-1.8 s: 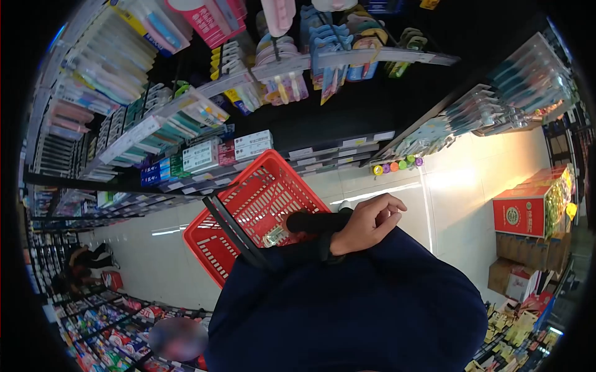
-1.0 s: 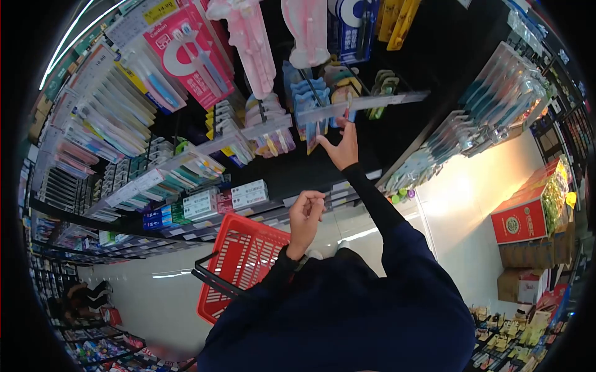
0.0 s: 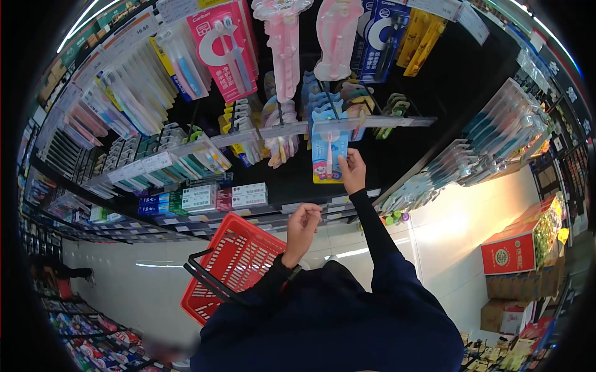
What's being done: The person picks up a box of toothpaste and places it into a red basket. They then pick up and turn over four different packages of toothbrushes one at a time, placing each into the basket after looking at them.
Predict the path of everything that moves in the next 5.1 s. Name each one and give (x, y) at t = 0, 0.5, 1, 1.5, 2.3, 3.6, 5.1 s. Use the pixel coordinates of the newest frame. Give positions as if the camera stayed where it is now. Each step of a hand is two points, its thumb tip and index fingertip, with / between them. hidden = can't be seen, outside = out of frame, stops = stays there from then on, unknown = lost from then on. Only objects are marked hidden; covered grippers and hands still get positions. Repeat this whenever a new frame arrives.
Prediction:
blue children's toothbrush package: (329, 149) (331, 189) (323, 199) (313, 196) (315, 185) (317, 197) (313, 200)
left hand: (318, 214)/(320, 211) (302, 207)/(292, 193) (304, 208)/(316, 208) (294, 207)/(306, 208) (317, 217)/(309, 203) (318, 223)/(310, 210) (320, 223)/(312, 212)
right hand: (340, 157)/(342, 153) (342, 197)/(343, 193) (336, 208)/(337, 204) (333, 218)/(332, 216) (333, 209)/(333, 205) (335, 220)/(335, 217) (332, 220)/(333, 218)

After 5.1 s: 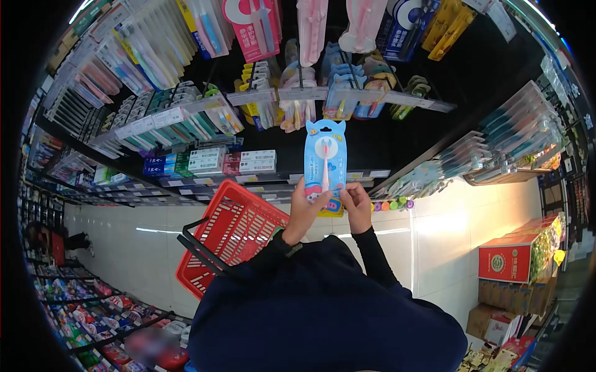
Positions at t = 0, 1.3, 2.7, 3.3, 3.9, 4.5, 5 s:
blue children's toothbrush package: (325, 167) (327, 170) (346, 201) (313, 204) (261, 193) (282, 176) (295, 168)
red shopping basket: (229, 237) (232, 229) (257, 277) (229, 279) (186, 252) (200, 236) (215, 246)
left hand: (329, 192)/(323, 180) (330, 193)/(325, 182) (346, 222)/(340, 210) (296, 211)/(297, 201) (245, 195)/(250, 189) (266, 180)/(273, 174) (284, 179)/(288, 174)
right hand: (342, 191)/(343, 189) (343, 193)/(343, 192) (362, 223)/(362, 220) (332, 226)/(333, 223) (277, 218)/(280, 217) (299, 199)/(301, 198) (315, 190)/(315, 188)

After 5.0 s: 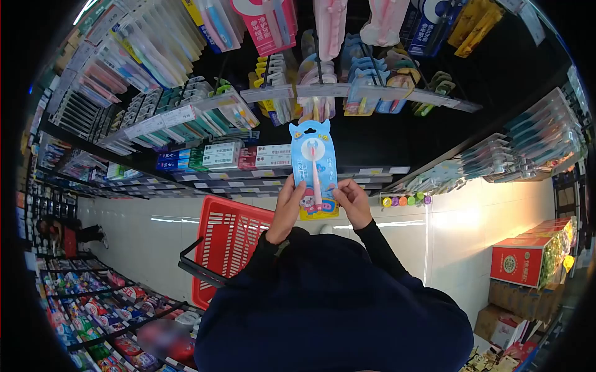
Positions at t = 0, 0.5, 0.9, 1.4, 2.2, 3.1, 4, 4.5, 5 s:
blue children's toothbrush package: (314, 168) (324, 162) (325, 158) (324, 158) (326, 159) (331, 160) (332, 161) (334, 158) (333, 153)
red shopping basket: (230, 249) (233, 248) (231, 245) (233, 244) (233, 243) (238, 247) (239, 249) (239, 246) (241, 239)
left hand: (302, 181)/(307, 174) (308, 181)/(317, 179) (313, 184)/(316, 176) (316, 187)/(325, 181) (316, 188)/(324, 183) (317, 192)/(327, 187) (319, 193)/(329, 188) (321, 190)/(331, 187) (332, 195)/(322, 163)
right hand: (334, 191)/(335, 189) (343, 184)/(343, 183) (343, 180)/(344, 180) (344, 181)/(344, 179) (344, 182)/(344, 181) (349, 185)/(346, 181) (352, 184)/(347, 180) (352, 182)/(348, 178) (342, 188)/(343, 177)

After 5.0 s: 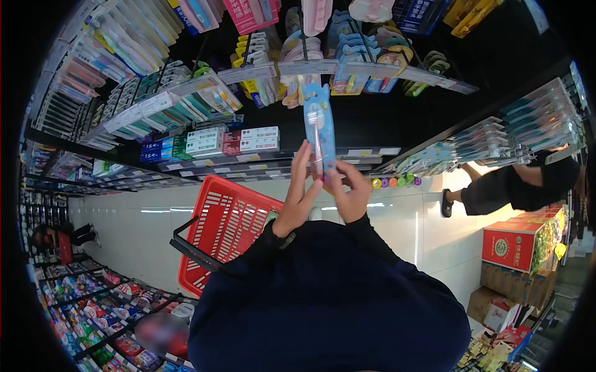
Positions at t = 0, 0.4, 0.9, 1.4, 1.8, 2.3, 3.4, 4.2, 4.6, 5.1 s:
blue children's toothbrush package: (319, 135) (328, 148) (327, 150) (326, 150) (324, 150) (324, 149) (324, 150) (323, 150) (322, 151) (317, 154)
left hand: (320, 180)/(308, 146) (309, 170)/(322, 165) (304, 167)/(315, 166) (304, 167)/(313, 167) (303, 168)/(313, 168) (304, 167)/(313, 166) (304, 168)/(313, 167) (302, 168)/(311, 167) (298, 166)/(309, 168) (291, 163)/(302, 164)
right hand: (330, 172)/(331, 160) (353, 161)/(357, 148) (349, 159)/(345, 153) unknown

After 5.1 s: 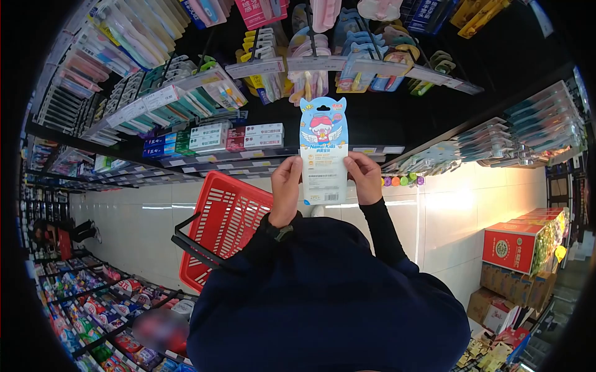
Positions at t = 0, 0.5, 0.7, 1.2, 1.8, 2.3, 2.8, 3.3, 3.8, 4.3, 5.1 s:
right hand: (347, 159)/(342, 155) (347, 157)/(341, 157) (345, 155)/(340, 155) (347, 158)/(342, 158) (353, 157)/(346, 158) (353, 154)/(346, 154) (350, 156)/(344, 153) (343, 163)/(339, 156) (340, 163)/(336, 157) (341, 164)/(338, 158) (340, 170)/(342, 162)

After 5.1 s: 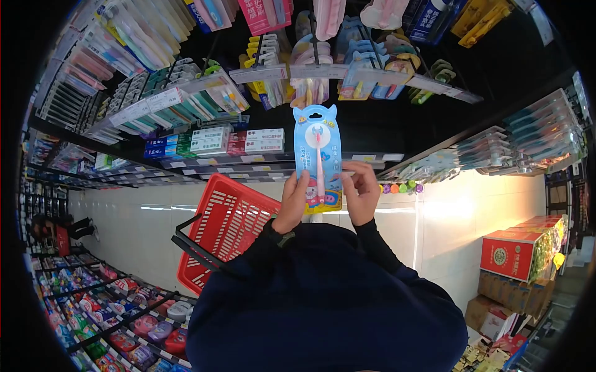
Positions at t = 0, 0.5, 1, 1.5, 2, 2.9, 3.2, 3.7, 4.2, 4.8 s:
blue children's toothbrush package: (318, 158) (324, 157) (326, 159) (328, 160) (327, 160) (334, 162) (352, 162) (238, 217) (214, 220) (219, 225)
red shopping basket: (225, 230) (225, 233) (226, 233) (227, 234) (227, 235) (228, 234) (223, 231) (208, 236) (193, 226) (192, 212)
left hand: (304, 172)/(317, 170) (302, 171)/(312, 167) (303, 174)/(314, 170) (304, 174)/(315, 170) (304, 175)/(314, 171) (311, 176)/(321, 172) (318, 178)/(318, 164) (365, 253)/(371, 256) (339, 254)/(345, 257) (321, 245)/(329, 248)
right hand: (340, 177)/(342, 169) (344, 178)/(341, 173) (347, 180)/(345, 174) (349, 181)/(347, 176) (349, 181)/(347, 176) (352, 181)/(349, 176) (361, 176)/(358, 175) (237, 230)/(238, 228) (224, 231)/(224, 220) (222, 222)/(210, 217)

